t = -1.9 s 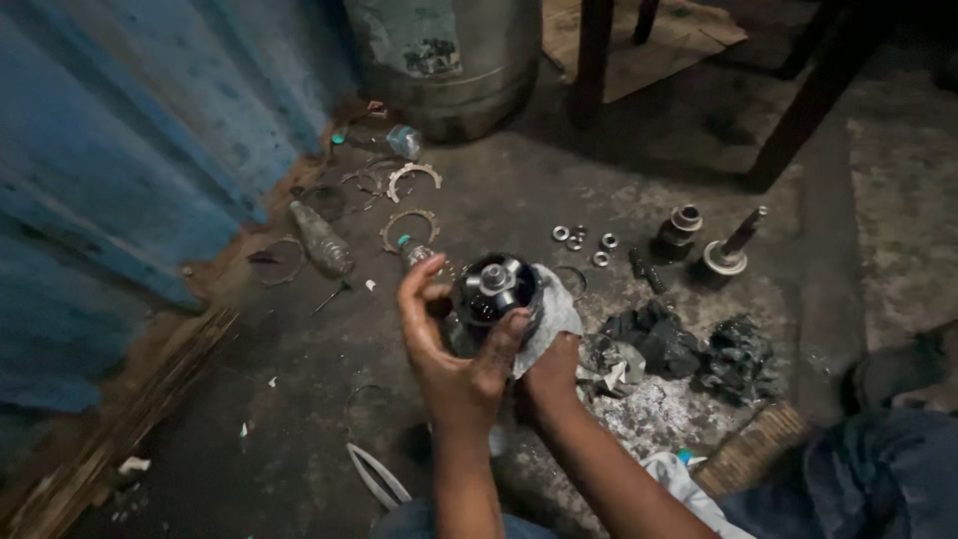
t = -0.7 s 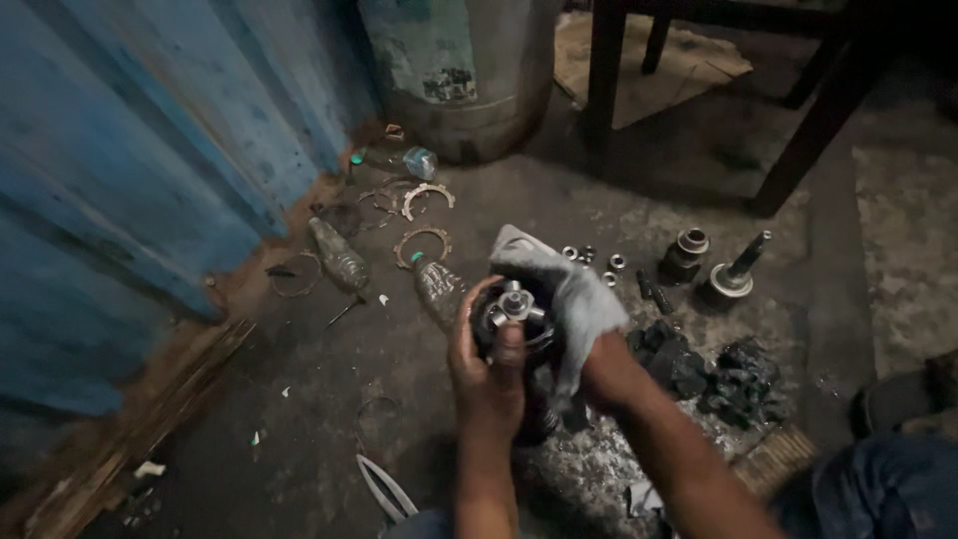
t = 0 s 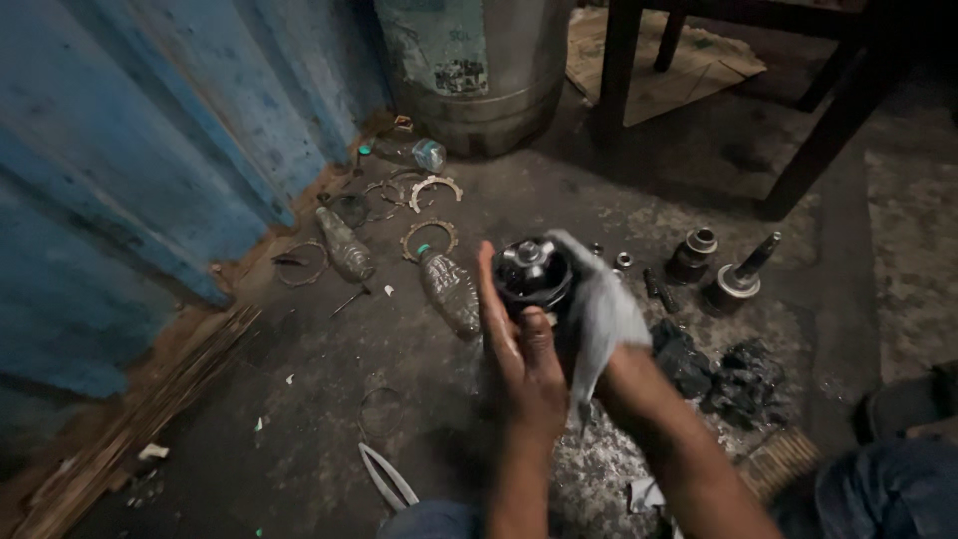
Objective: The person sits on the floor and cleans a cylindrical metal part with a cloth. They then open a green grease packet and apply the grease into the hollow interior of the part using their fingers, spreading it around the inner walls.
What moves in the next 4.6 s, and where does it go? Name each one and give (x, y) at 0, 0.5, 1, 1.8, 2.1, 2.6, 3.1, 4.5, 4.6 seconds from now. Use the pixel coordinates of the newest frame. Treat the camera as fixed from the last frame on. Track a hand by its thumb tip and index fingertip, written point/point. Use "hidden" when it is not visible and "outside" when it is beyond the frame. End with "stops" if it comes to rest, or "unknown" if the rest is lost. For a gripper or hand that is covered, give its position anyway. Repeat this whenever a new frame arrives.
axle shaft with black rubber boots: (533, 284) (519, 284) (540, 285) (524, 287) (532, 299) (474, 338) (475, 390) (528, 406) (528, 406)
stained pale gray cloth: (602, 317) (590, 295) (618, 336) (629, 309) (723, 334) (777, 339) (840, 345) (758, 377) (773, 403)
left hand: (529, 315)/(478, 254) (559, 301)/(462, 255) (569, 308)/(484, 260) (572, 311)/(483, 263) (595, 306)/(470, 255) (496, 342)/(492, 340) (488, 361)/(495, 357) (704, 485)/(663, 429) (745, 461)/(706, 423)
right hand: (548, 289)/(542, 251) (539, 292)/(519, 266) (559, 269)/(546, 236) (637, 308)/(603, 275) (809, 330)/(753, 284) (905, 327)/(833, 283) outside/(894, 274) (735, 392)/(735, 366) (728, 406)/(724, 377)

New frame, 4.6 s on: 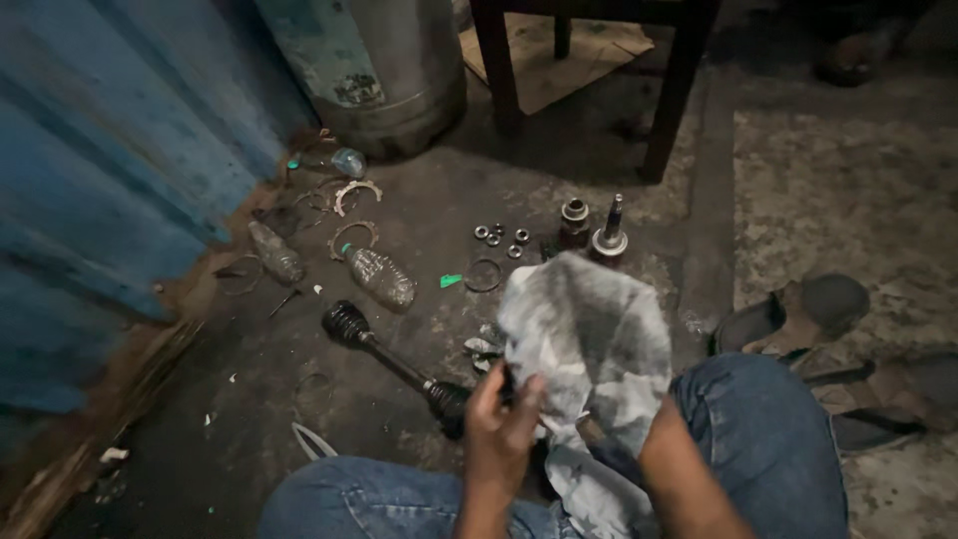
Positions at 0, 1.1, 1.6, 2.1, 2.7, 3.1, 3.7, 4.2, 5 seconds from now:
axle shaft with black rubber boots: (397, 367) (397, 367) (397, 367) (397, 367) (397, 367) (399, 367) (322, 381) (283, 388) (277, 390)
stained pale gray cloth: (587, 341) (433, 350) (536, 378) (426, 331) (492, 342) (409, 379) (317, 386) (306, 405) (326, 420)
green grease packet: hidden hidden hidden hidden hidden hidden hidden (752, 146) (765, 253)
left hand: (534, 384)/(520, 362) (393, 347)/(384, 321) (535, 421)/(515, 347) (430, 345)/(415, 330) (503, 353)/(476, 340) (412, 359)/(397, 365) (327, 379)/(311, 388) (332, 388)/(284, 366) (437, 360)/(420, 342)
right hand: (568, 351)/(574, 329) (508, 388)/(486, 362) (543, 352)/(526, 348) (535, 380)/(489, 367) (656, 279)/(624, 252) (640, 287)/(613, 274) (644, 290)/(611, 287) (647, 301)/(621, 300) (727, 288)/(710, 259)

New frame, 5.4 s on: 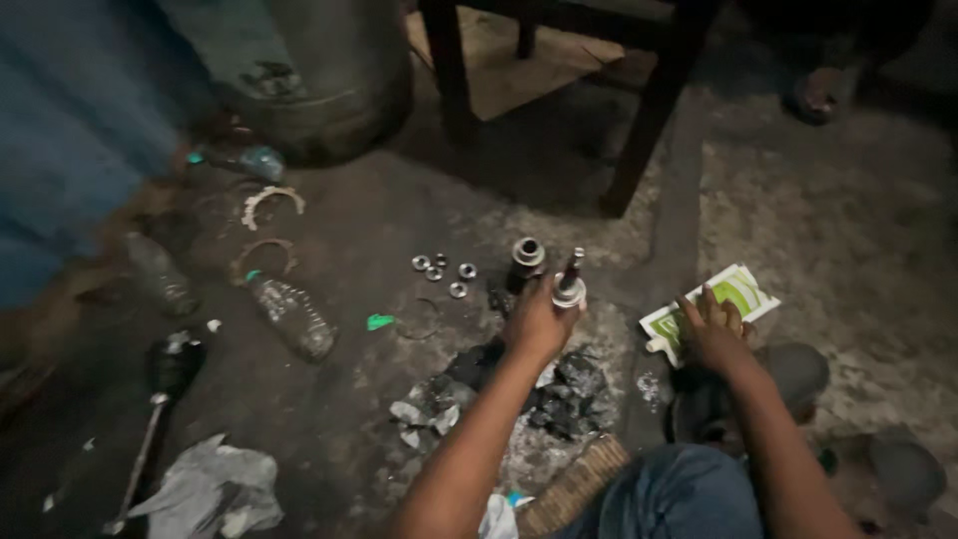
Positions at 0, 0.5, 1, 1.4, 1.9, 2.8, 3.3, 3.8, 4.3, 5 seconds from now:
cylindrical metal housing with splined shaft: (567, 290) (518, 321) (307, 475) (278, 451) (267, 456) (249, 444) (233, 433) (260, 426) (401, 437) (436, 501)
bunch of greasy black rags: (494, 383) (494, 383) (494, 383) (504, 394) (480, 399) (474, 384) (353, 186) (359, 277) stops
left hand: (578, 306)/(554, 269) (480, 291)/(493, 325) (298, 416)/(315, 438) (283, 402)/(309, 423) (273, 394)/(302, 411) (263, 393)/(294, 405) (246, 392)/(280, 402) (261, 391)/(290, 404) (385, 401)/(399, 405) (431, 441)/(457, 453)
right hand: (683, 340)/(674, 295) (680, 327)/(687, 279) (550, 439)/(560, 358) (536, 434)/(587, 356) (465, 434)/(515, 354) (515, 372)/(526, 357) (385, 191)/(395, 169) (387, 323)/(377, 274) (440, 527)/(437, 421) (436, 514)/(449, 411)

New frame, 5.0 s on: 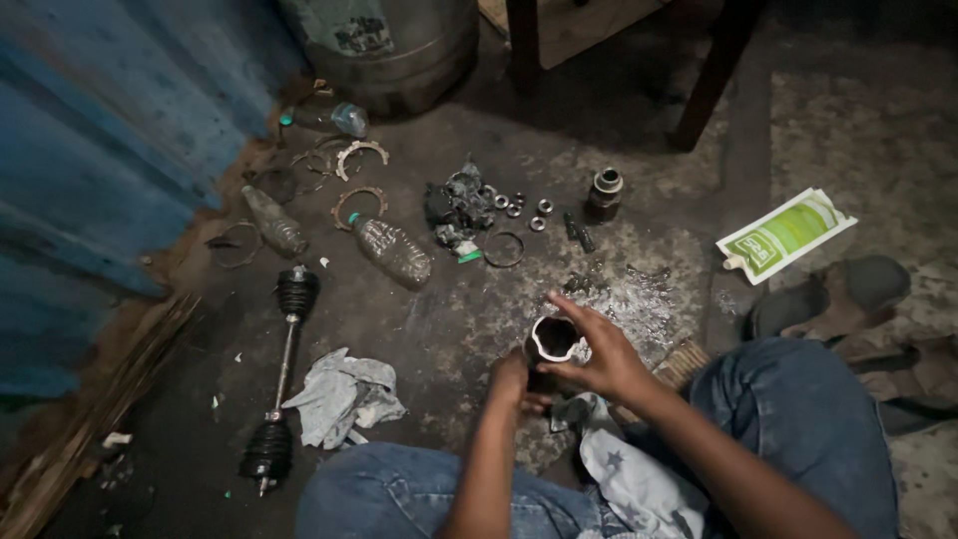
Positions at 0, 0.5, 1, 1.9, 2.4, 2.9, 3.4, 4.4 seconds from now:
cylindrical metal housing with splined shaft: (555, 344) (511, 334) (507, 336) (510, 335) (506, 332) (502, 329) (516, 338) (553, 362)
white striped cloth: hidden hidden outside (699, 461) (488, 333) (540, 316) (531, 354) (588, 367)
left hand: (519, 339)/(541, 351) (465, 316)/(500, 309) (459, 319)/(482, 311) (461, 317)/(487, 310) (458, 325)/(489, 303) (458, 318)/(501, 306) (484, 309)/(522, 303) (558, 330)/(556, 315)
right hand: (543, 374)/(551, 292) (574, 329)/(567, 280) (625, 450)/(616, 442) (742, 406)/(716, 408) (494, 365)/(506, 302) (533, 290)/(542, 271) (512, 285)/(512, 271) (620, 382)/(610, 370)

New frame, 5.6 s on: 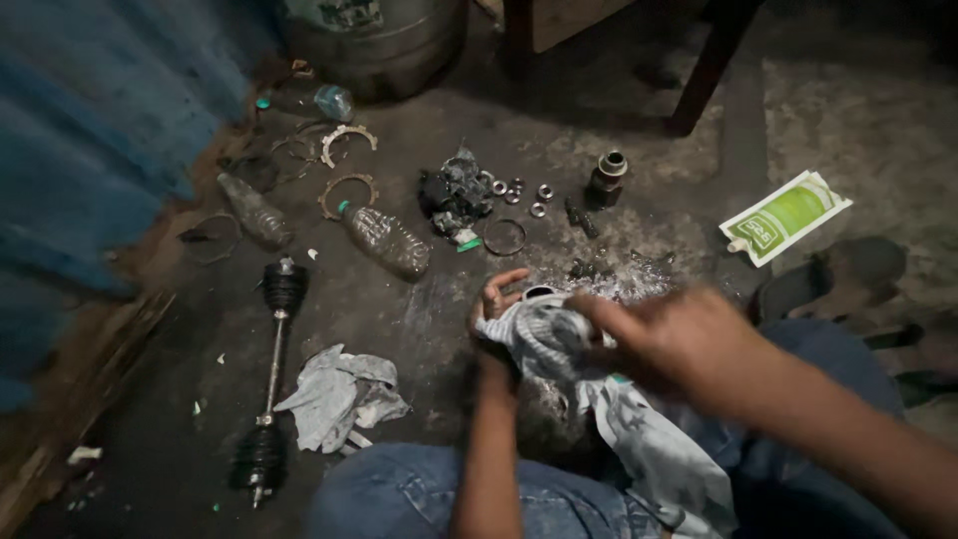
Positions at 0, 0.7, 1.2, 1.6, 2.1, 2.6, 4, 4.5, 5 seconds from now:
cylindrical metal housing with splined shaft: (539, 299) (538, 314) (538, 329) (514, 339) (529, 337) (550, 340) (514, 334) stops
green grease packet: (784, 217) (784, 217) (784, 217) (784, 217) (784, 217) (784, 217) (799, 230) (664, 353) (598, 370)
white striped cloth: (545, 338) (559, 357) (713, 246) (581, 414) (565, 409) (578, 435) stops
small white screw cap: (735, 246) (735, 246) (735, 246) (735, 246) (735, 246) (735, 246) (714, 204) (765, 255) (780, 284)
left hand: (490, 292)/(520, 278) (528, 293)/(522, 255) (481, 291)/(509, 250) (463, 292)/(507, 252) (480, 292)/(524, 312) (481, 296)/(532, 312) (520, 306)/(462, 284) (700, 358)/(680, 311) (642, 342)/(652, 291)
right hand: (602, 371)/(575, 307) (560, 306)/(539, 285) (769, 236)/(761, 198) (651, 416)/(614, 378) (563, 462)/(557, 456) (554, 366)/(548, 300) (731, 235)/(739, 215) (731, 279)/(713, 248) (695, 273)/(721, 325)

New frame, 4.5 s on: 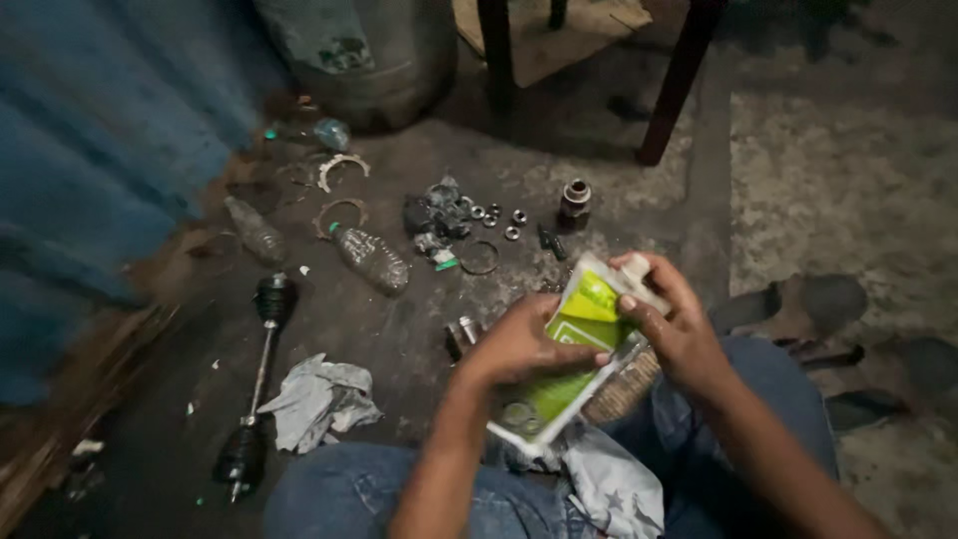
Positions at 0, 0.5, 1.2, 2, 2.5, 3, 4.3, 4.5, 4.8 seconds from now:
cylindrical metal housing with splined shaft: (463, 337) (463, 337) (463, 337) (463, 337) (463, 337) (470, 337) (496, 320) (482, 315) (479, 319)
green grease packet: (572, 355) (513, 377) (527, 429) (515, 403) (557, 348) (584, 292) (594, 318) (597, 323) (589, 332)
small white screw cap: (636, 266) (629, 288) (615, 327) (651, 260) hidden hidden hidden hidden hidden
left hand: (607, 360)/(601, 319) (559, 346)/(565, 299) (603, 386)/(594, 364) (563, 375)/(541, 340) (537, 307)/(572, 296) (461, 309)/(460, 313) (520, 334)/(486, 299) (510, 324)/(479, 294) (506, 330)/(481, 308)
right hand: (638, 290)/(628, 262) (617, 285)/(642, 333) (644, 314)/(620, 283) (666, 270)/(656, 251) (601, 374)/(566, 348) (584, 346)/(575, 324) (576, 326)/(584, 316) (592, 310)/(583, 297) (577, 321)/(570, 303)

